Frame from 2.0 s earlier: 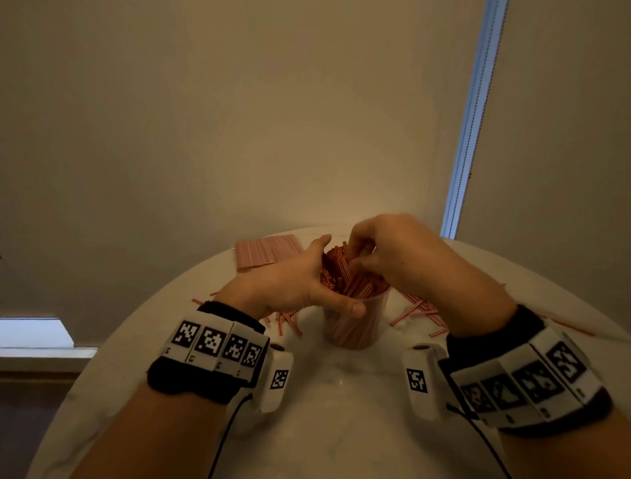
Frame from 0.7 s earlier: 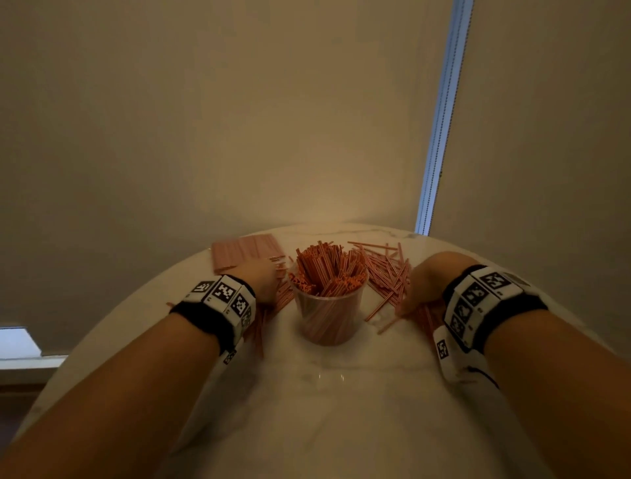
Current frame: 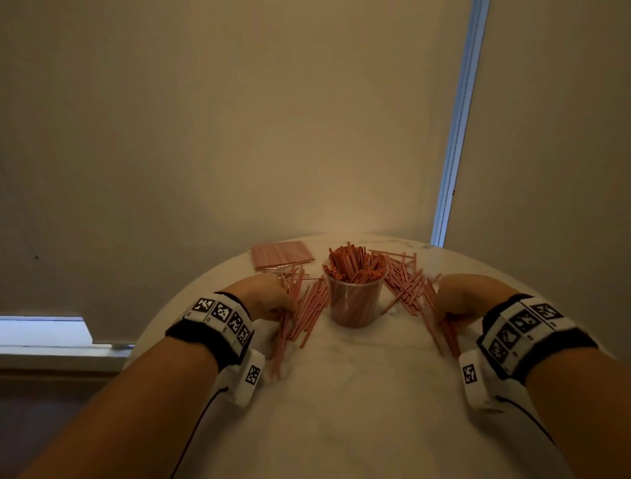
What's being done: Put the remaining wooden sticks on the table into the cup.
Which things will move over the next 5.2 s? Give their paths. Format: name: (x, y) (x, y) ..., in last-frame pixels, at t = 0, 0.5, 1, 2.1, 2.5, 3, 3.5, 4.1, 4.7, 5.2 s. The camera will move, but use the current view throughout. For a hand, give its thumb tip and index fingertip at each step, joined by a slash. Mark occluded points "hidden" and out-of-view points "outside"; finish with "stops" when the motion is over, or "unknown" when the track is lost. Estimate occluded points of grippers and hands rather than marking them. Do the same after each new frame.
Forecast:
bundle of red sticks: (440, 316) (423, 284) (332, 247) (280, 209) (289, 211) (297, 187) (345, 237) (346, 235) (348, 233) (358, 215)
left hand: (293, 310)/(295, 308) (283, 263)/(290, 269) (348, 194)/(349, 217) (267, 175)/(283, 197) (279, 177)/(298, 193) (311, 175)/(316, 206) (370, 237)/(355, 260) (353, 267)/(350, 215) (345, 205)/(343, 228) (338, 199)/(340, 221)
right hand: (437, 315)/(441, 311) (413, 273)/(412, 271) (341, 223)/(332, 214) (316, 247)/(318, 254) (312, 250)/(316, 255) (330, 237)/(330, 239) (344, 193)/(336, 205) (333, 233)/(346, 251) (352, 201)/(363, 230) (359, 185)/(367, 204)

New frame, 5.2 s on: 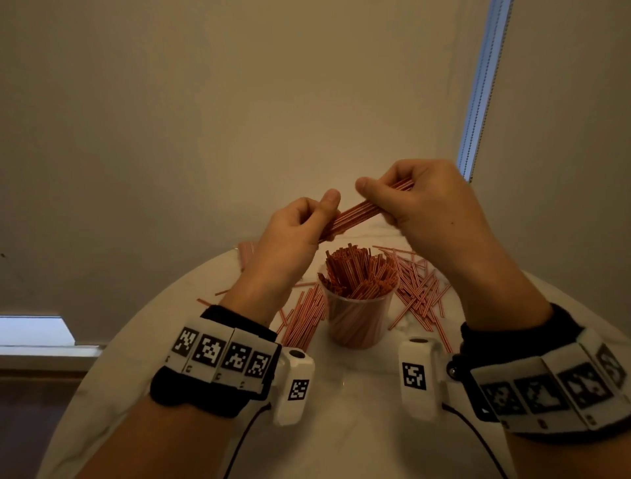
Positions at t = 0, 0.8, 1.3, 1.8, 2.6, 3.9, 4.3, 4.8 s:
bundle of red sticks: (361, 212) (351, 274) hidden hidden hidden hidden hidden hidden
bundle of red sticks: (305, 317) (305, 317) (305, 317) (305, 317) (307, 336) hidden (269, 244) (290, 221)
left hand: (334, 191)/(337, 220) (371, 308)/(342, 253) (369, 305)/(335, 250) (334, 312)/(318, 255) (324, 322)/(317, 304) unknown
right hand: (362, 172)/(373, 198) (340, 243)/(354, 242) (342, 266)/(340, 257) (333, 259)/(349, 259) (401, 292)/(434, 291) (455, 269)/(457, 282) (390, 218)/(387, 224) (303, 234)/(306, 232)

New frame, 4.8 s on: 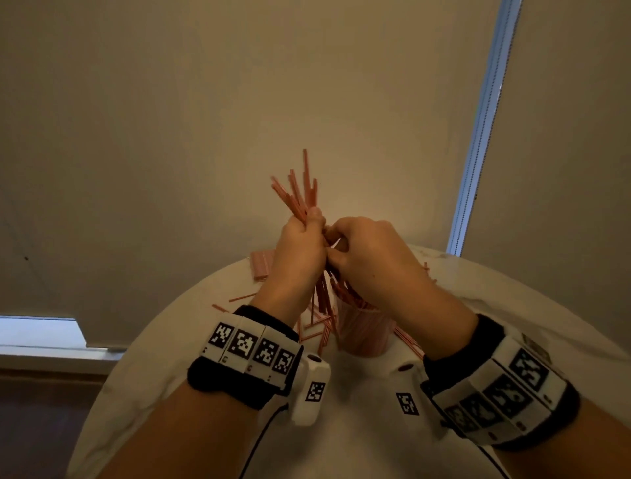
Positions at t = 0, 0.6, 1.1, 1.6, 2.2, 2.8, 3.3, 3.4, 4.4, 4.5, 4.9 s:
bundle of red sticks: (314, 237) (280, 221) (262, 220) (295, 225) (341, 207) (352, 243) (352, 256) (347, 257) (368, 236) (364, 220) (403, 215)
left hand: (309, 206)/(324, 223) (271, 187)/(283, 198) (255, 191)/(271, 203) (290, 187)/(302, 204) (353, 201)/(341, 232) (374, 256)/(346, 271) (370, 268)/(360, 259) (369, 272)/(355, 228) (353, 205)/(353, 236) (340, 195)/(344, 225) (361, 211)/(361, 230)
right hand: (319, 246)/(321, 245) (317, 280)/(318, 279) (349, 265)/(361, 275) (316, 293)/(345, 297) (357, 203)/(363, 203) (399, 162)/(399, 170) (348, 220)/(352, 227) (347, 226)/(351, 240) (377, 186)/(384, 207) (388, 172)/(391, 196) (396, 191)/(397, 216)

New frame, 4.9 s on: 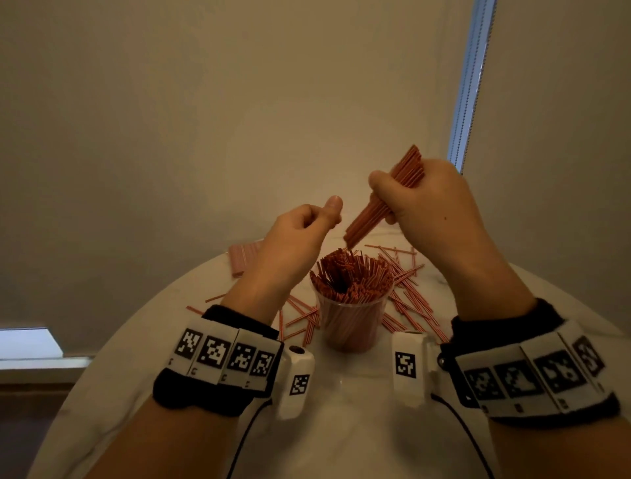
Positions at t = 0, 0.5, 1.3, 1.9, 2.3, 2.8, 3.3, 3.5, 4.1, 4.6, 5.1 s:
bundle of red sticks: (384, 198) (370, 249) (360, 261) (353, 269) hidden hidden hidden hidden hidden hidden hidden
bundle of red sticks: (412, 308) (412, 308) (412, 308) (412, 308) (412, 308) (412, 308) (412, 308) (419, 343) (456, 401) (452, 334) (383, 248)
left hand: (338, 196)/(340, 216) (357, 318)/(336, 258) (363, 317)/(335, 263) (361, 317)/(337, 252) (361, 313)/(336, 252) (344, 300)/(321, 240) (319, 291)/(288, 298) (321, 307)/(309, 302) (290, 333)/(278, 328) (261, 304)/(270, 310) (285, 223)/(291, 249)
right hand: (375, 171)/(378, 199) (350, 243)/(359, 247) (327, 246)/(340, 250) (347, 242)/(348, 247) (333, 258)/(329, 253) (332, 239)/(347, 244) (385, 304)/(428, 308) (381, 331)/(409, 314) (421, 347)/(427, 332) (427, 293)/(426, 299) (376, 245)/(374, 246)

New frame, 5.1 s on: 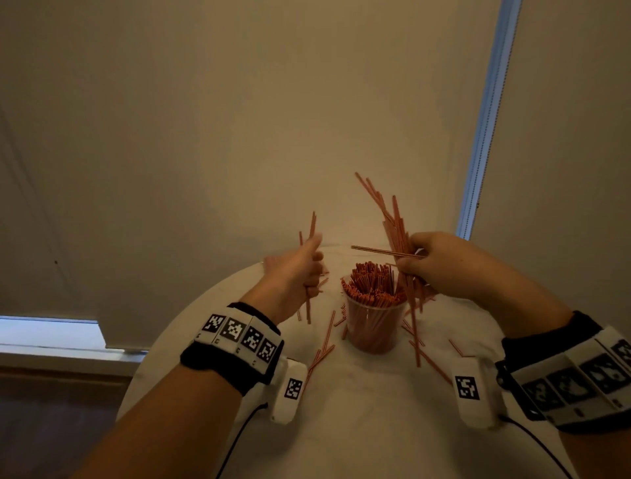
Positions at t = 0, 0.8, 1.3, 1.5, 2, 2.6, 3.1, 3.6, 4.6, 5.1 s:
bundle of red sticks: (400, 247) (344, 241) (302, 222) (335, 226) (376, 236) (336, 222) (349, 220) (353, 243) (397, 227) (385, 265)
left hand: (323, 238)/(326, 258) (345, 219)/(356, 227) (291, 202)/(304, 206) (332, 206)/(343, 207) (393, 243)/(395, 251) (330, 196)/(333, 204) (338, 197)/(353, 201) (316, 187)/(322, 196) (365, 222)/(367, 242) (375, 318)/(361, 271)
right hand: (396, 258)/(395, 259) (345, 252)/(348, 257) (354, 261)/(350, 258) (373, 221)/(371, 219) (387, 190)/(394, 168) (345, 249)/(352, 258) (339, 243)/(342, 242) (354, 264)/(356, 273) (390, 201)/(403, 222) (362, 255)/(377, 267)

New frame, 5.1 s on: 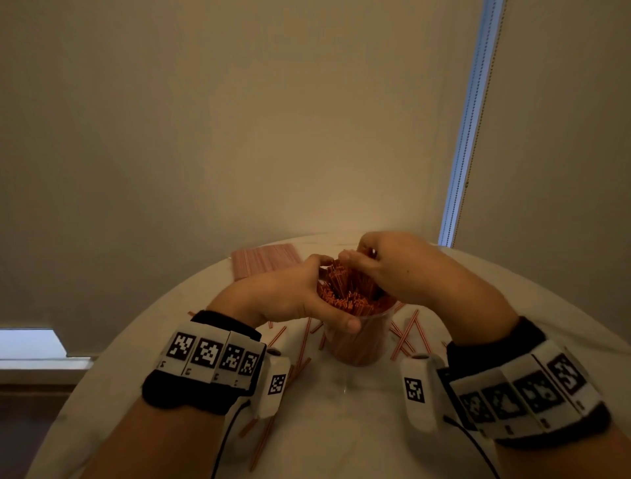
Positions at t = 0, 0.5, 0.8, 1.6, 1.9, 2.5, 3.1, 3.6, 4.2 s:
small bunch of red sticks: hidden (265, 423) (265, 423) (265, 423) (265, 423) (265, 423) (300, 448) (298, 420) (452, 395)
few thin red sticks: hidden hidden hidden hidden hidden (258, 357) (251, 346) (243, 334) (240, 338)
left hand: (357, 328)/(340, 267) (356, 322)/(340, 266) (355, 321)/(337, 275) (353, 321)/(336, 270) (355, 321)/(335, 273) (269, 324)/(254, 325) (259, 371)/(250, 359) (260, 321)/(276, 346) (267, 338)/(268, 340)
right hand: (339, 250)/(358, 263) (325, 258)/(336, 243) (334, 276)/(339, 276) (324, 254)/(335, 272) (334, 276)/(343, 272) (289, 289)/(304, 296) (295, 398)/(306, 389) (302, 355)/(314, 378) (449, 364)/(458, 384)

